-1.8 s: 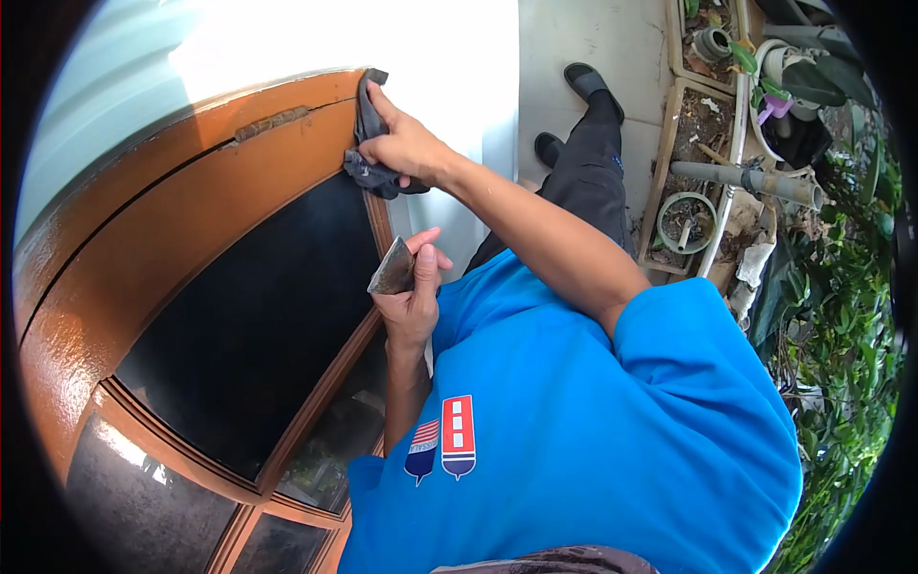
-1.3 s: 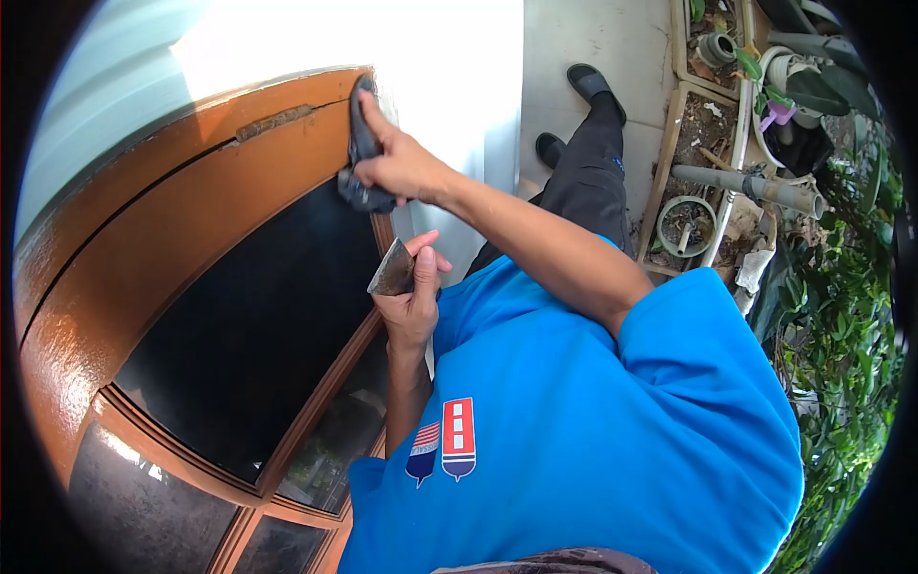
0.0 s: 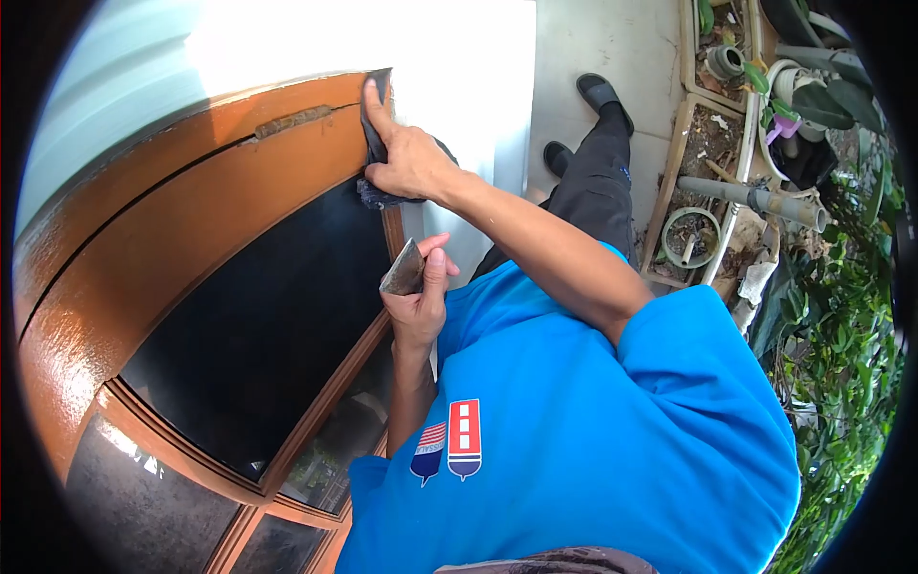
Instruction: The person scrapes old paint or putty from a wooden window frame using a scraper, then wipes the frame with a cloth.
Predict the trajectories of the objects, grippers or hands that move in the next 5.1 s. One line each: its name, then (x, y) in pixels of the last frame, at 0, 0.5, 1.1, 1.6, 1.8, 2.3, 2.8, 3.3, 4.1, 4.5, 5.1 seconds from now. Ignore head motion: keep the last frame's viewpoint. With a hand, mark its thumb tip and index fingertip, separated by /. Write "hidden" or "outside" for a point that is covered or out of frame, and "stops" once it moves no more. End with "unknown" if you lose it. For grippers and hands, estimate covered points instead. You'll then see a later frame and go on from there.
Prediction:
dark grey cloth: (376, 155) (398, 120) (319, 119) (319, 123) (250, 149) (396, 162) (392, 169) (400, 163) (407, 173) (396, 164) (395, 181)
metal scraper with blue handle: (406, 273) (395, 277) (392, 273) (393, 275) (389, 277) (413, 272) (398, 287) (386, 293) (362, 348) (375, 332) (382, 329)
left hand: (437, 253)/(444, 235) (423, 256)/(432, 239) (421, 254)/(428, 236) (417, 256)/(427, 239) (416, 256)/(425, 239) (443, 254)/(451, 235) (427, 266)/(433, 249) (411, 269)/(416, 250) (376, 308)/(380, 289) (394, 294)/(401, 275) (401, 295)/(408, 277)
right hand: (380, 170)/(371, 84) (402, 111)/(326, 96) (344, 131)/(253, 118) (344, 138)/(250, 113) (281, 151)/(169, 147) (399, 164)/(393, 88) (384, 160)/(396, 79) (373, 211)/(373, 115) (375, 224)/(367, 135) (380, 150)/(395, 79) (389, 186)/(402, 103)

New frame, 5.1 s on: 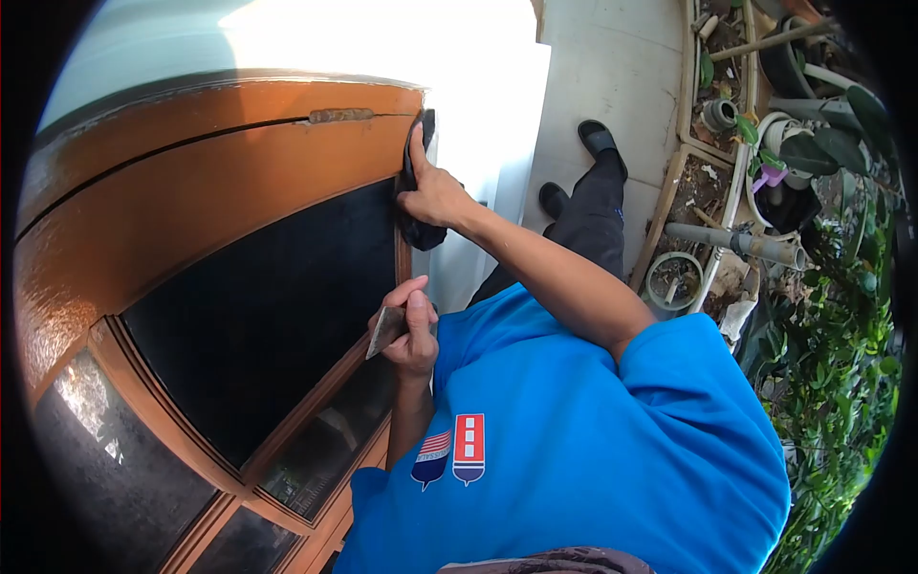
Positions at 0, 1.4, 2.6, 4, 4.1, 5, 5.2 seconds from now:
dark grey cloth: (413, 194) (331, 100) (562, 239) (586, 300) (592, 298) hidden hidden
metal scraper with blue handle: (392, 324) (369, 323) (386, 345) (623, 207) (631, 205) hidden hidden
left hand: (413, 294)/(422, 279) (389, 294)/(400, 279) (401, 335)/(427, 306) unknown
right hand: (407, 198)/(429, 124) (342, 134)/(299, 96) (561, 181)/(536, 129) (608, 320)/(602, 287) (612, 315)/(607, 283) unknown

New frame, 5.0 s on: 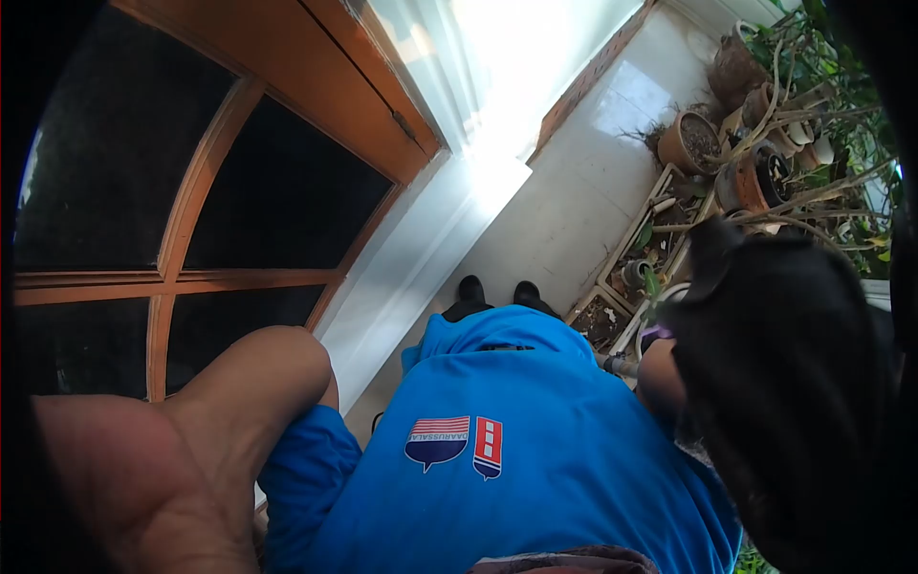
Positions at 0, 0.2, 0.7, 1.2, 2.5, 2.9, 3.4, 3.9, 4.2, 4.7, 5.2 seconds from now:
dark grey cloth: (782, 380) (783, 348) (783, 291) (617, 211) (506, 220) (409, 155) (424, 164) (333, 81) (404, 137) (404, 109) (348, 17)
metal scraper with blue handle: hidden hidden hidden (763, 198) (526, 251) (580, 217) (561, 213) (566, 170) (574, 154) (574, 146) (572, 147)
right hand: (849, 426)/(881, 345) (842, 424)/(873, 342) (832, 429)/(866, 342) (680, 189)/(684, 168) (520, 291)/(502, 261) (542, 266)/(533, 239) (526, 263)/(521, 237) (541, 216)/(533, 197) (563, 197)/(555, 183) (568, 187)/(560, 176) (566, 190)/(560, 179)

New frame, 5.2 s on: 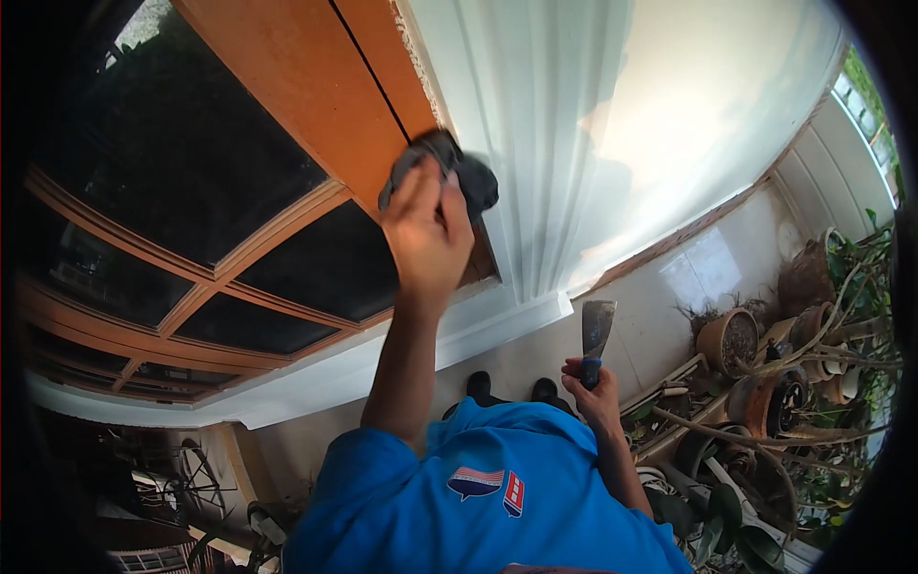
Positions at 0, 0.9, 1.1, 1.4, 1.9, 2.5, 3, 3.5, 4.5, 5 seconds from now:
dark grey cloth: (445, 172) (365, 104) outside (368, 150) (362, 88) (392, 163) (355, 138) (423, 245) (495, 384) (492, 403)
metal scraper with blue handle: (594, 343) (616, 337) (614, 327) (617, 325) (615, 331) (609, 336) (605, 334) (589, 331) (518, 329) (508, 347)
left hand: (452, 182)/(444, 163) (392, 121)/(380, 74) outside (392, 160)/(383, 123) (392, 111)/(396, 73) (437, 183)/(437, 155) (400, 171)/(395, 137) (443, 273)/(445, 253) (488, 391)/(485, 380) (473, 398)/(470, 388)
right hand: (567, 378)/(569, 364) (586, 363)/(589, 348) (583, 356)/(587, 342) (585, 354)/(589, 340) (586, 360)/(589, 346) (580, 362)/(583, 350) (575, 366)/(579, 352) (561, 366)/(564, 351) (496, 374)/(490, 361) (485, 388)/(480, 371)

